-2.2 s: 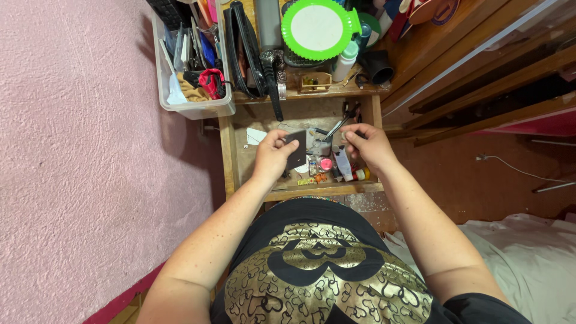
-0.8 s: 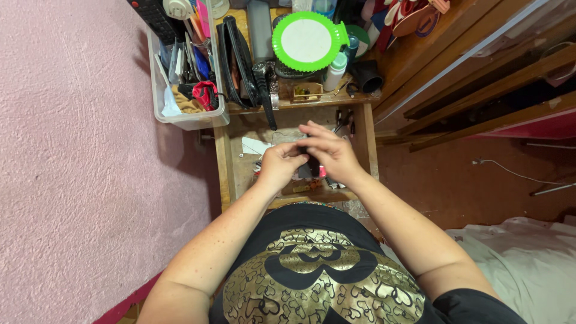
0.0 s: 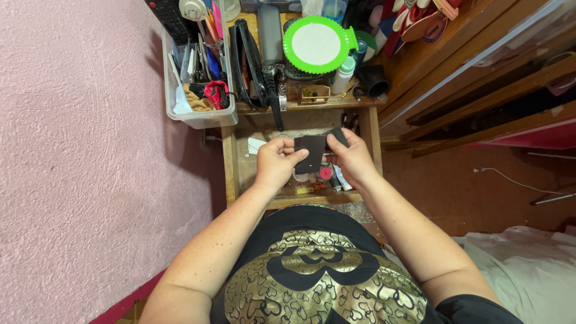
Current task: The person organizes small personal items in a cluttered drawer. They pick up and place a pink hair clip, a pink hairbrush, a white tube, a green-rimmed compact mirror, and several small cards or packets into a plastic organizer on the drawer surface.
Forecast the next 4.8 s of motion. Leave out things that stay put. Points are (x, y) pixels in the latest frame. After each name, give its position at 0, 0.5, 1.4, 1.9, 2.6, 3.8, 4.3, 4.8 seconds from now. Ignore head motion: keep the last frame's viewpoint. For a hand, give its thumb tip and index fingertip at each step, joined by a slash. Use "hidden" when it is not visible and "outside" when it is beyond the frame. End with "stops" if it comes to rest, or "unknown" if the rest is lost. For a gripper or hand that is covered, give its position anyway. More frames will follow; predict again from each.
dark card with white printed side: (301, 146) (294, 150) (311, 141) (307, 155) (310, 159) (301, 125) (294, 129) (293, 132)
dark card with blue picture side: (311, 155) (331, 154) (353, 162) stops
small dark gray cloth: (338, 137) (352, 140) (311, 154) (311, 136) (315, 139) (310, 152) (313, 153) (326, 142)
left hand: (305, 152)/(302, 147) (293, 140)/(288, 130) (272, 124)/(312, 135) (310, 150)/(319, 139) (309, 156)/(319, 146) (297, 131)/(304, 124) (291, 132)/(295, 125) (288, 138)/(294, 128)
right hand: (332, 136)/(328, 137) (336, 145)/(339, 141) (296, 161)/(305, 132) (319, 123)/(311, 144) (316, 118)/(319, 131) (308, 154)/(311, 148) (311, 156)/(315, 150) (324, 130)/(328, 126)

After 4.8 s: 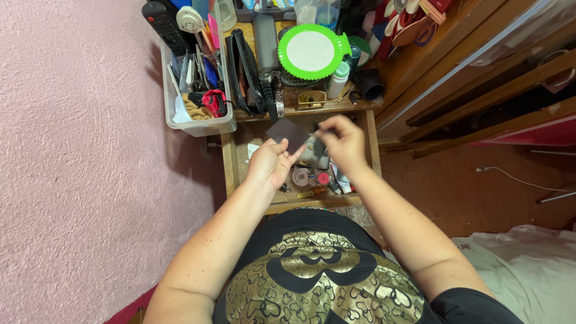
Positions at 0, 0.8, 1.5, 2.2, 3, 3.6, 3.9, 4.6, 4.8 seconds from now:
dark card with white printed side: (288, 135) (297, 159) (295, 159) (291, 154) (293, 153) (291, 140) (270, 131) (281, 151) (283, 135)
small dark gray cloth: (320, 144) (297, 142) (291, 140) (292, 174) (299, 154) (305, 140) (297, 166) (278, 126) (284, 126)
left hand: (284, 141)/(289, 131) (283, 130)/(312, 126) (266, 132)/(305, 132) (273, 134)/(290, 132) (255, 133)/(303, 136) (282, 129)/(287, 135) (255, 115)/(265, 118) (275, 123)/(294, 121) (269, 132)/(284, 129)
right hand: (319, 132)/(322, 128) (309, 143)/(297, 138) (297, 163)/(291, 129) (310, 173)/(295, 168) (295, 170)/(283, 147) (303, 150)/(297, 140) (306, 168)/(297, 155) (292, 129)/(277, 115) (300, 115)/(290, 103)

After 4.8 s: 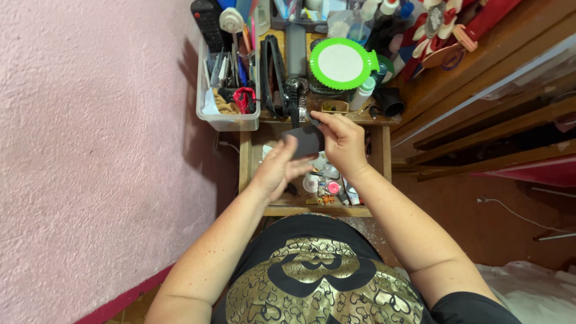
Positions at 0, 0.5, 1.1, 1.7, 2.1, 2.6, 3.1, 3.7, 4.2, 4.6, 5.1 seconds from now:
dark card with white printed side: (303, 142) (296, 145) (300, 138) (287, 132) (238, 72) (237, 70) hidden hidden hidden hidden hidden
dark card with blue picture side: (359, 180) (359, 180) (359, 180) (359, 180) (359, 180) (359, 180) (359, 180) (359, 180) (359, 180) (345, 184) (329, 189)
small dark gray cloth: (307, 133) (320, 135) (333, 137) (321, 124) hidden hidden hidden hidden hidden hidden hidden
left hand: (290, 138)/(304, 137) (295, 148)/(304, 143) (288, 146)/(300, 141) (275, 142)/(277, 137) (221, 95)/(227, 80) (232, 81)/(245, 71) (227, 89)/(244, 71) (228, 78)/(229, 48) (309, 181)/(324, 159) (318, 193)/(321, 177) (330, 179)/(329, 178)
right hand: (323, 125)/(316, 112) (303, 135)/(291, 127) (322, 139)/(320, 131) (307, 126)/(307, 119) (258, 65)/(245, 63) (261, 68)/(243, 70) (261, 77)/(257, 78) (261, 76)/(250, 68) (369, 167)/(370, 155) (359, 203)/(364, 171) (357, 182)/(356, 180)

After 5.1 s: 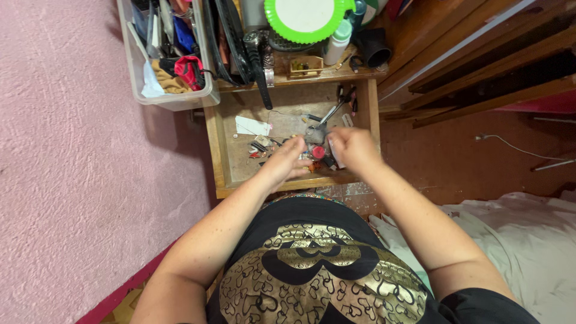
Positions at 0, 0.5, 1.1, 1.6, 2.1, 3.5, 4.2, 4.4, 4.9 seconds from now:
dark card with blue picture side: (299, 152) (286, 157) (285, 156) (285, 154) (287, 146) (296, 151) (292, 145) (297, 146) (287, 122)
small dark gray cloth: hidden hidden hidden hidden hidden (303, 109) (299, 130) (302, 110) (298, 144)
small white oval piece: hidden hidden (368, 93) (387, 67) stops
left hand: (300, 140)/(301, 138) (278, 138)/(292, 140) (278, 138)/(291, 138) (278, 136)/(291, 137) (266, 124)/(297, 124) (271, 123)/(315, 124) (250, 114)/(306, 114) (274, 116)/(309, 119) (272, 113)/(288, 98)
right hand: (329, 140)/(328, 138) (333, 135)/(333, 130) (373, 97)/(369, 96) (389, 68)/(387, 70) (351, 96)/(347, 89) (299, 114)/(300, 110) (291, 144)/(297, 107) (300, 118)/(304, 112) (304, 144)/(302, 143)

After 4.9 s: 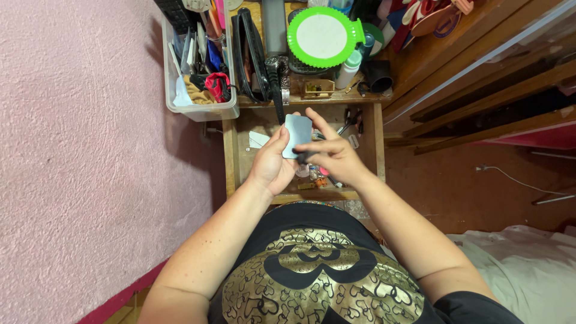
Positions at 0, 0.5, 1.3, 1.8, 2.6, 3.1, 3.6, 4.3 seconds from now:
dark card with blue picture side: (297, 136) (303, 146) (304, 156) (306, 144) (303, 149) (299, 139) (298, 137) (305, 149)
small dark gray cloth: (306, 157) (340, 135) (328, 130) (295, 150) (297, 139) (337, 126) (297, 139) (334, 118)
left hand: (283, 128)/(298, 116) (294, 134)/(305, 118) (282, 132)/(315, 133) (262, 127)/(315, 123) (258, 125)/(315, 130) (276, 125)/(307, 117) (267, 123)/(309, 121) (306, 148)/(305, 136)
right hand: (311, 158)/(310, 157) (336, 129)/(335, 121) (317, 134)/(317, 127) (285, 168)/(296, 112) (291, 154)/(304, 125) (337, 117)/(321, 99) (293, 152)/(303, 107) (335, 119)/(320, 119)

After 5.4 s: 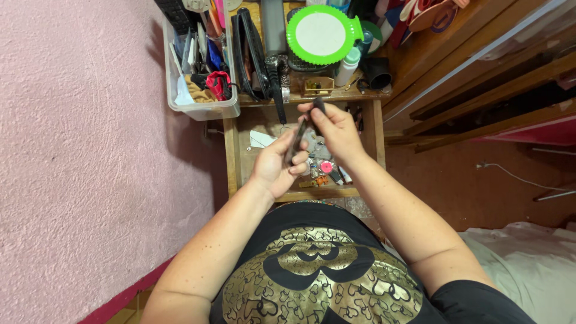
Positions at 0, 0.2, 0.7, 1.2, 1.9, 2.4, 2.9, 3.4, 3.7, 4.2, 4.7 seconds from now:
dark card with blue picture side: (296, 142) (289, 140) (269, 97) (211, 21) hidden hidden hidden hidden hidden hidden hidden
small dark gray cloth: (320, 106) (315, 120) (297, 71) outside hidden hidden (346, 148) (332, 152) (342, 153) (355, 145) (356, 148)
left hand: (290, 131)/(304, 122) (271, 116)/(303, 128) (234, 116)/(243, 109) (200, 70)/(210, 68) (203, 73)/(217, 65) (219, 78)/(217, 60) (287, 158)/(293, 148) (295, 153)/(310, 132) (299, 157)/(306, 152) (301, 167)/(301, 158) (294, 154)/(299, 148)
right hand: (311, 115)/(300, 110) (305, 128)/(302, 122) (286, 86)/(286, 84) (213, 33)/(217, 17) (219, 44)/(222, 41) (285, 82)/(282, 91) (339, 155)/(343, 143) (331, 163)/(332, 149) (337, 157)/(337, 150) (344, 146)/(342, 146) (343, 151)/(342, 151)

